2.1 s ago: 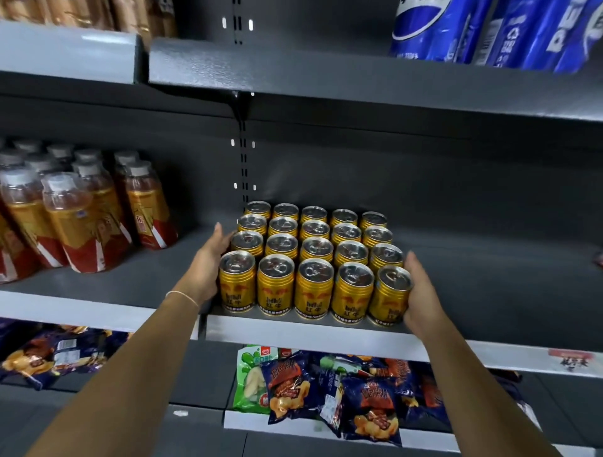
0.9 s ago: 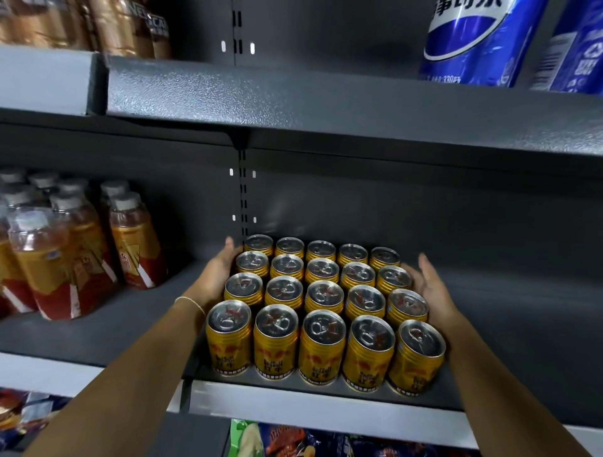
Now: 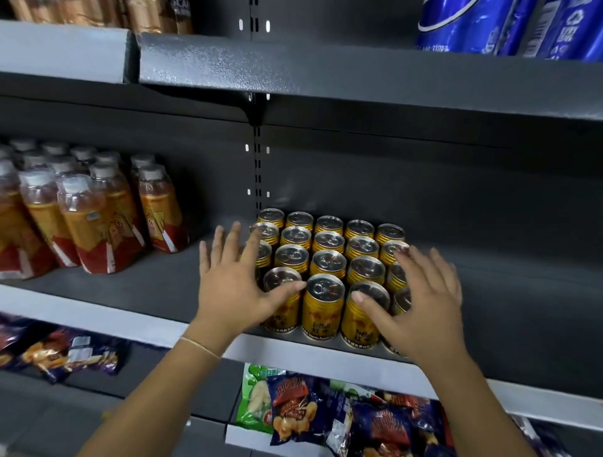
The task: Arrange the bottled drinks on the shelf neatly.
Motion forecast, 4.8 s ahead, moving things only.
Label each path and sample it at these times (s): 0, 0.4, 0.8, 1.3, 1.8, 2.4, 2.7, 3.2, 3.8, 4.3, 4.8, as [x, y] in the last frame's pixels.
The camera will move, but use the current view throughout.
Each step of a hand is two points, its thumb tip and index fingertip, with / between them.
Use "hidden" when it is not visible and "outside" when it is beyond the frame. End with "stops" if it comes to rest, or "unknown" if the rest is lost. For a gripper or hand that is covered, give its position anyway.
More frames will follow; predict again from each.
amber drink bottle with clear cap: [162, 210] [162, 210] [162, 210] [162, 210] [162, 210] [155, 207] [154, 203] [200, 211] [218, 203] [214, 199] [162, 181]
amber drink bottle with clear cap: [92, 226] [92, 226] [92, 226] [92, 226] [92, 226] [92, 226] [92, 226] [92, 226] [92, 226] [92, 226] [76, 218]
left hand: [300, 281]/[260, 229] [311, 297]/[267, 251] [313, 300]/[267, 250] [205, 293]/[202, 271] [117, 267]/[130, 246] [129, 251]/[141, 230] [134, 249]/[151, 221] [174, 247]/[196, 223] [172, 251]/[193, 229] [161, 240]/[183, 221] [34, 211]/[53, 187]
right hand: [359, 293]/[393, 253] [349, 322]/[387, 278] [346, 321]/[385, 267] [208, 289]/[215, 269] [144, 274]/[162, 246] [162, 234]/[194, 214] [155, 233]/[172, 224] [194, 245]/[227, 223] [210, 231]/[245, 223] [211, 232]/[237, 229] [95, 252]/[103, 221]

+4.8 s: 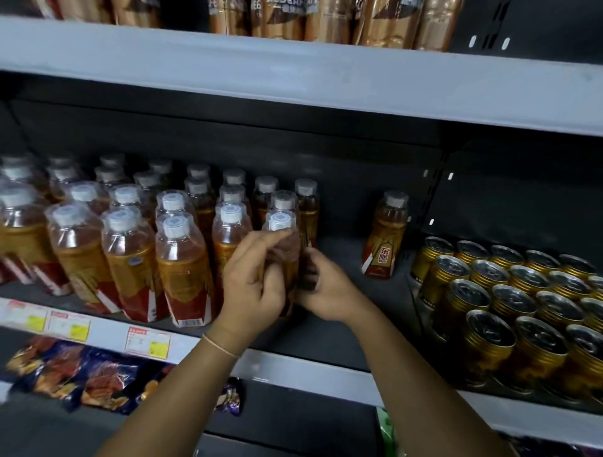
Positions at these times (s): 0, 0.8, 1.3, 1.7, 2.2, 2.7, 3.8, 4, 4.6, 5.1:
amber drink bottle with clear cap: [282, 261] [343, 277] [386, 267] [391, 254] [390, 254] [397, 237] stops
amber drink bottle with clear cap: [286, 209] [286, 209] [286, 209] [286, 209] [286, 209] [282, 239] [371, 289] [392, 291] [401, 286] [402, 284]
left hand: [269, 260]/[288, 231] [333, 316]/[328, 272] [380, 300]/[365, 269] [369, 289]/[361, 260] [339, 278]/[345, 260] [275, 290]/[288, 282] [331, 316]/[352, 294] [350, 320]/[370, 296] [349, 324]/[362, 286] [353, 324]/[361, 283]
right hand: [284, 295]/[287, 259] [343, 309]/[351, 260] [375, 287]/[394, 273] [375, 269]/[398, 259] [374, 271]/[404, 257] [301, 258]/[315, 241] [348, 309]/[381, 279] [367, 320]/[395, 294] [380, 319]/[405, 288] [378, 314]/[406, 289]

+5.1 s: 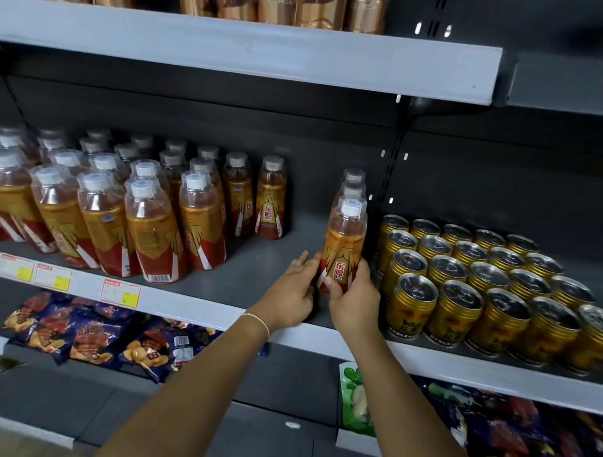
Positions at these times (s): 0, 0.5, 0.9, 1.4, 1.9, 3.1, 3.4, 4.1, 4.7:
amber drink bottle with clear cap: [202, 221] [202, 221] [203, 217] [238, 239] [303, 262] [342, 269] [343, 269] stops
amber drink bottle with clear cap: [154, 232] [154, 232] [154, 232] [154, 232] [154, 232] [154, 232] [154, 232] [148, 216] [169, 228]
left hand: [307, 286]/[317, 250] [236, 275]/[245, 252] [172, 261]/[184, 234] [205, 280]/[202, 242] [290, 308]/[292, 275] [327, 307]/[320, 265] [328, 308]/[323, 267] [159, 241]/[172, 223] [130, 243]/[139, 218]
right hand: [329, 277]/[357, 257] [309, 281]/[310, 276] [199, 248]/[229, 216] [232, 272]/[253, 232] [285, 299]/[312, 258] [328, 304]/[355, 269] [329, 304]/[362, 265] [208, 265]/[213, 238] [155, 267]/[178, 229]

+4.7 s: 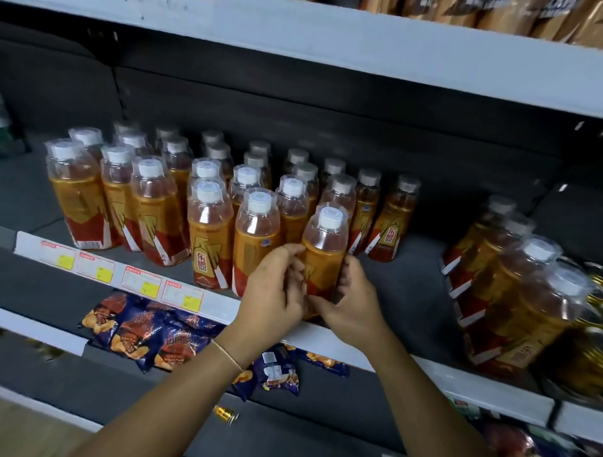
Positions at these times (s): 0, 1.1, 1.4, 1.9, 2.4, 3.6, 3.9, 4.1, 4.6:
amber drink bottle with clear cap: [323, 256] [430, 235] [427, 229] [426, 224] [445, 200] stops
amber drink bottle with clear cap: [393, 219] [393, 219] [393, 219] [393, 219] [397, 219] [421, 253] [436, 247] [437, 244] [436, 241]
left hand: [292, 274]/[302, 246] [394, 274]/[393, 268] [379, 271]/[381, 256] [380, 271]/[382, 252] [380, 266]/[380, 241] [407, 290]/[400, 249] [414, 277]/[409, 251] [417, 275]/[409, 244] [408, 278]/[403, 250]
right hand: [303, 297]/[325, 256] [409, 256]/[435, 250] [410, 247]/[433, 243] [407, 240]/[431, 239] [404, 204]/[428, 181] [426, 236]/[452, 223] [418, 256]/[442, 243] stops

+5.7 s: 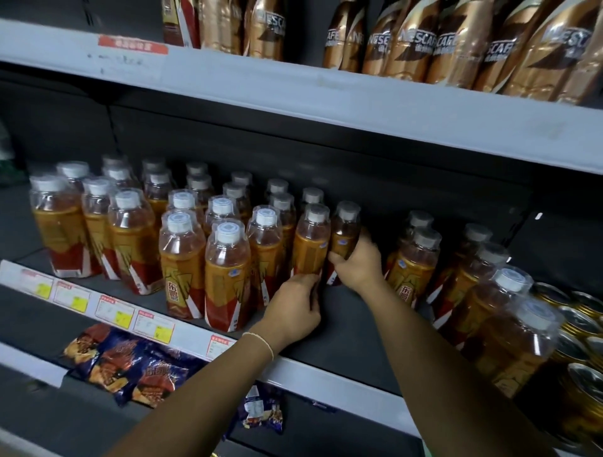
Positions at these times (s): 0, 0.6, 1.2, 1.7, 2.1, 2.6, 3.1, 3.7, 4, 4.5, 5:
amber drink bottle with clear cap: [343, 241] [376, 289] [412, 300] [416, 299] [416, 301] [429, 281] stops
amber drink bottle with clear cap: [310, 245] [310, 245] [310, 245] [310, 245] [310, 245] [310, 245] [310, 248] [334, 294] [360, 313] [417, 332] [417, 330]
left hand: [313, 296]/[321, 284] [354, 328]/[363, 296] [385, 339]/[396, 302] [387, 337]/[393, 291] [390, 334]/[390, 289] [348, 312]/[353, 287] [289, 310]/[292, 270] [316, 340]/[322, 293] [353, 379]/[348, 330] [401, 391]/[391, 340] [397, 384]/[395, 338]
right hand: [329, 254]/[349, 236] [359, 295]/[394, 275] [396, 315]/[424, 298] [398, 315]/[425, 299] [399, 319]/[427, 303] [398, 334]/[413, 313] [296, 269]/[316, 250] [330, 320]/[338, 282] [351, 348]/[369, 315] [413, 367]/[422, 343] [409, 372]/[427, 338]

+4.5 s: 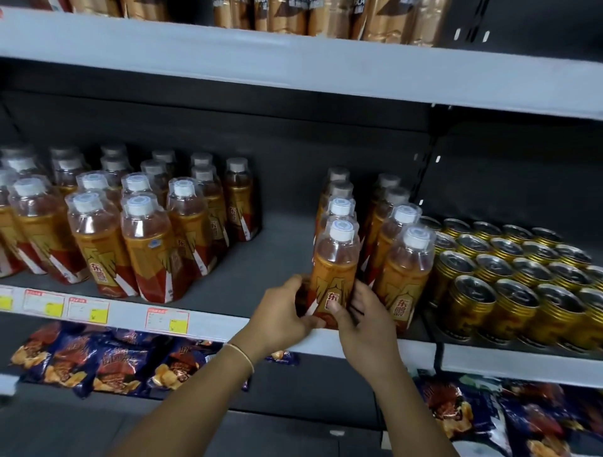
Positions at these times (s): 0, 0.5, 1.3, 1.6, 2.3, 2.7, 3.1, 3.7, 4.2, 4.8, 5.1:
amber drink bottle with clear cap: [333, 271] [335, 270] [335, 273] [337, 273] [341, 273] [337, 273] [337, 270] [339, 272] [339, 273] [341, 273] [348, 275]
left hand: [325, 324]/[316, 284] [323, 319]/[320, 282] [314, 208]/[341, 220] [318, 209]/[343, 221] [343, 273]/[331, 245] [360, 299]/[329, 252] [355, 297]/[325, 252] [355, 288]/[324, 253] [297, 212]/[303, 222] [319, 207]/[339, 218] [327, 207]/[342, 221]
right hand: [332, 301]/[336, 279] [331, 307]/[347, 277] [321, 308]/[346, 286] [325, 309]/[349, 284] [368, 311]/[438, 277] [368, 311]/[398, 281] [368, 308]/[401, 281] [385, 306]/[436, 278] [328, 320]/[360, 290] [318, 313]/[345, 320] [325, 317]/[353, 324]

